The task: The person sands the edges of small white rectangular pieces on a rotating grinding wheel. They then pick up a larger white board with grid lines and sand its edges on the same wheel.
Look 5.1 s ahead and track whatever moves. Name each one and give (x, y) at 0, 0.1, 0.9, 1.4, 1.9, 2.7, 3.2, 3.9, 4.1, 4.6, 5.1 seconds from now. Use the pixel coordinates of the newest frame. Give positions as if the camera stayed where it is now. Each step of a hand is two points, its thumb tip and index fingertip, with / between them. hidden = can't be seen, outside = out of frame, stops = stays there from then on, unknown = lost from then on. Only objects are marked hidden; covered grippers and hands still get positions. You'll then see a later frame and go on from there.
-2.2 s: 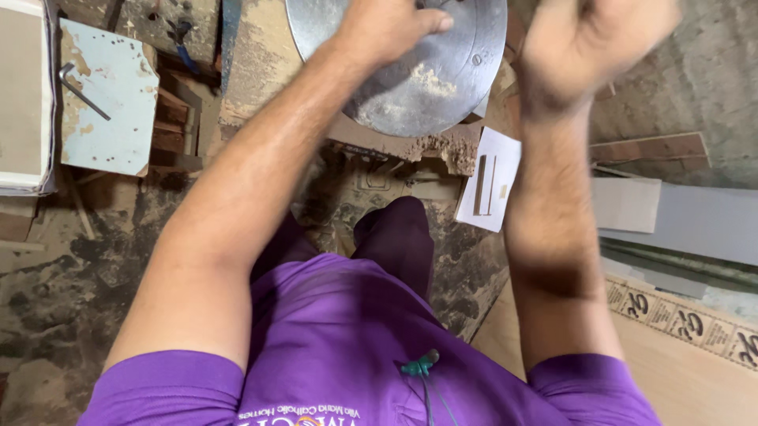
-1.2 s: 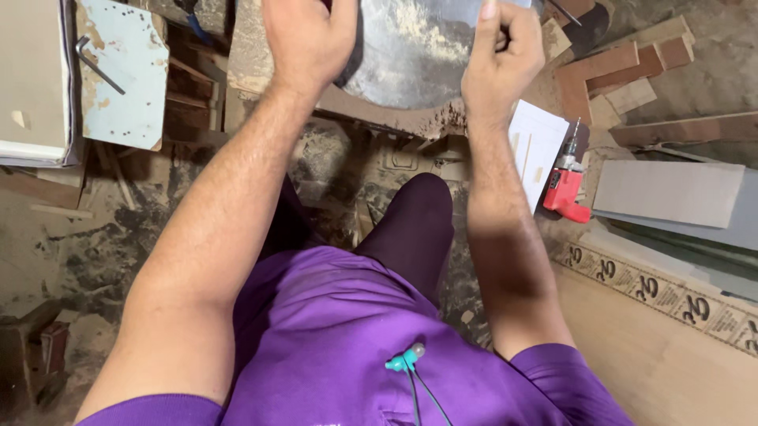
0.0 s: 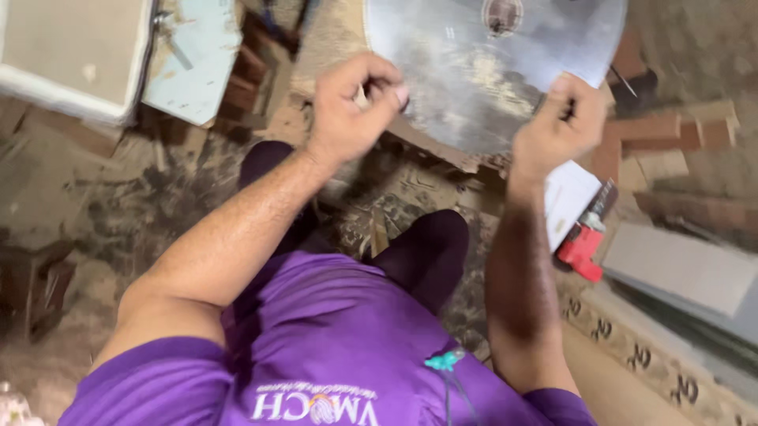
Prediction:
white paper-faced wooden strip: (534, 213) (534, 213) (534, 213) (534, 213) (534, 213) (534, 213) (534, 213) (550, 191) (551, 189) (632, 185) (504, 103)
left hand: (394, 91)/(392, 86) (332, 129)/(330, 118) (155, 110)/(157, 93) (168, 114)/(165, 79) (169, 111)/(161, 80) (216, 124)/(207, 115) (222, 128)/(214, 113) (267, 154)/(262, 138) (268, 153)/(262, 139) (333, 152)/(332, 136) (454, 111)/(469, 58)
right hand: (563, 77)/(560, 82) (553, 77)/(550, 86) (570, 81)/(570, 95) (573, 69)/(570, 88) (569, 70)/(566, 83) (528, 216)/(544, 220) (505, 212)/(532, 214) (508, 205)/(522, 208) (503, 200)/(519, 207) (553, 197)/(572, 190) (526, 128)/(567, 106)

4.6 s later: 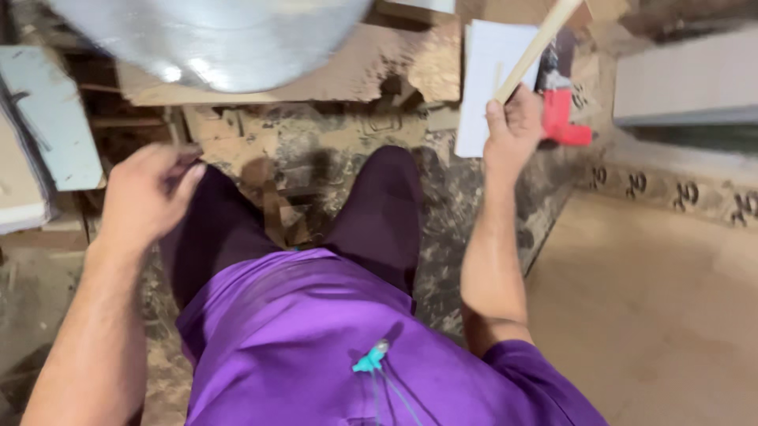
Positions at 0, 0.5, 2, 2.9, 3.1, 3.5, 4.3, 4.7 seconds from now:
white paper-faced wooden strip: (535, 50) (201, 41) (239, 10) outside outside outside outside outside
left hand: (198, 170)/(190, 154) (255, 69)/outside unknown
right hand: (488, 104)/(506, 84) (375, 43)/outside outside outside outside outside outside outside

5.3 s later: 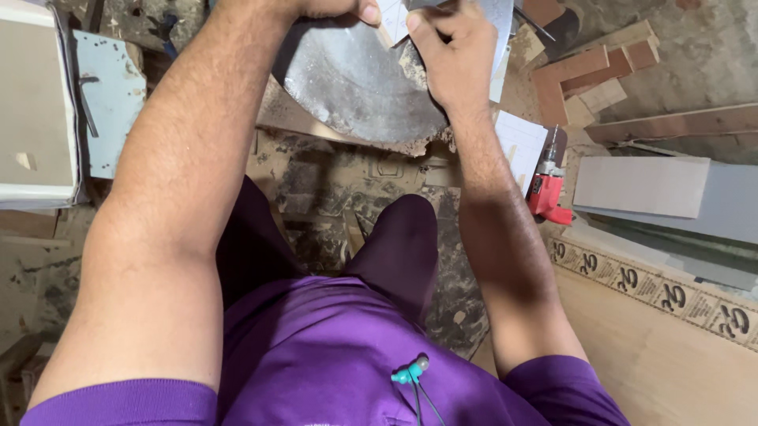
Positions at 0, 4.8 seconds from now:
left hand: (378, 12)/(347, 8) (348, 19)/(337, 2)

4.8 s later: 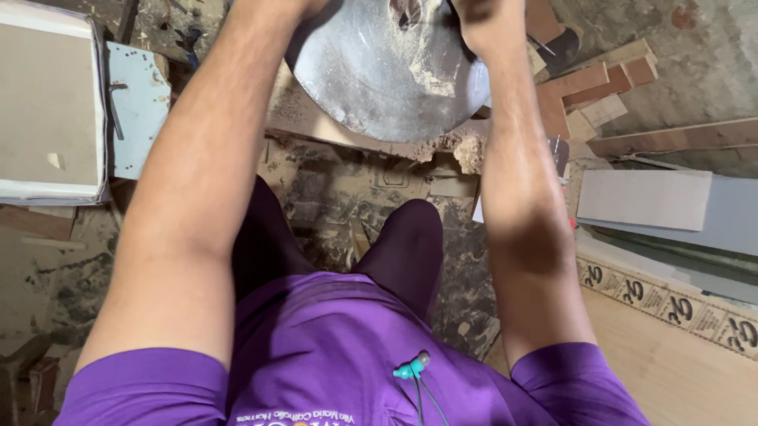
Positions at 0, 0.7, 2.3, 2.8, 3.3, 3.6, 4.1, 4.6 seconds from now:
white paper-faced wooden strip: hidden (348, 50) hidden (380, 27) (354, 24) (354, 22) (347, 25) (346, 24)
left hand: (351, 36)/(340, 21) (386, 77)/(376, 44) unknown

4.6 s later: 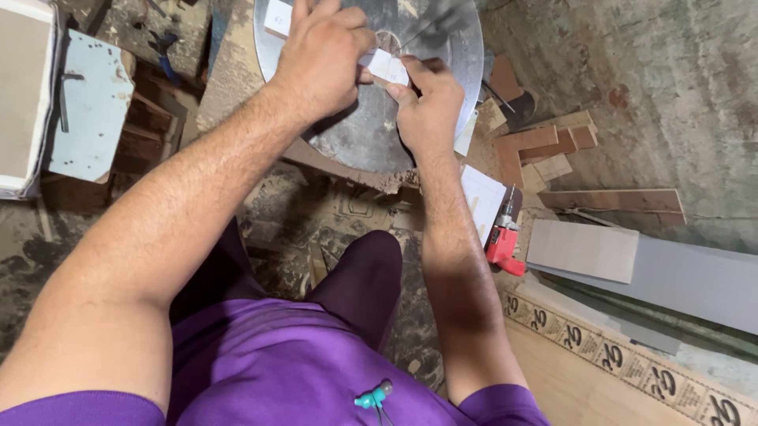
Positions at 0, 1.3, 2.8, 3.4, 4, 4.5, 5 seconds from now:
white paper-faced wooden strip: (338, 44) (339, 44) (351, 34) (350, 24) (347, 51) (345, 76) (353, 72)
small white wooden piece: hidden hidden hidden (405, 50) (399, 114) hidden hidden
left hand: (367, 75)/(363, 56) (372, 74)/(365, 54) (373, 57)/(373, 39) (373, 51)/(365, 33) unknown
right hand: (392, 89)/(400, 57) (394, 86)/(404, 56) (397, 73)/(410, 49) (399, 67)/(413, 46) (394, 129)/(405, 105) (379, 123)/(402, 89) (384, 109)/(403, 80)

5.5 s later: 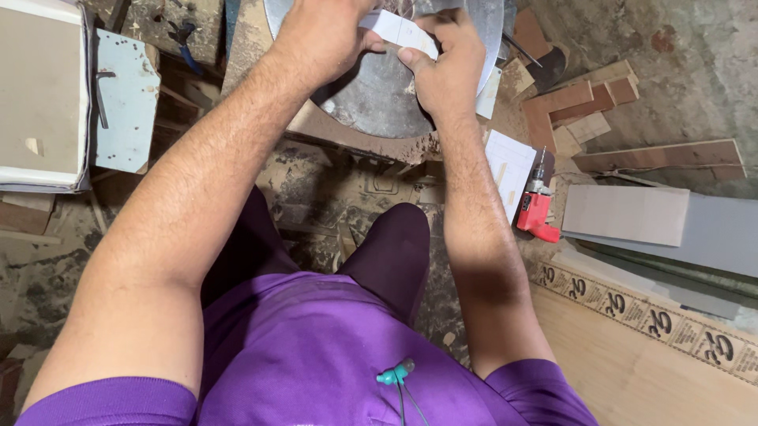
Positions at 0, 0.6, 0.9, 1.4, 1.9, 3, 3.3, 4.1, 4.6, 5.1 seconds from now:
white paper-faced wooden strip: (368, 18) (372, 15) (371, 15) (370, 16) (371, 15) (372, 12) (373, 13) (376, 6) (379, 4) outside
left hand: (386, 45)/(377, 7) (385, 38)/(371, 11) (386, 38)/(373, 8) (388, 41)/(375, 8) (389, 41)/(376, 6) (388, 40)/(375, 3) (389, 39)/(376, 4) (390, 30)/(373, 4) (394, 27)/outside (390, 21)/outside
right hand: (401, 56)/(416, 25) (403, 51)/(417, 22) (403, 52)/(417, 23) (404, 54)/(417, 23) (403, 52)/(417, 23) (406, 51)/(419, 19) (405, 49)/(421, 17) (406, 43)/(425, 14) (410, 38)/(429, 6) (412, 35)/(429, 8)

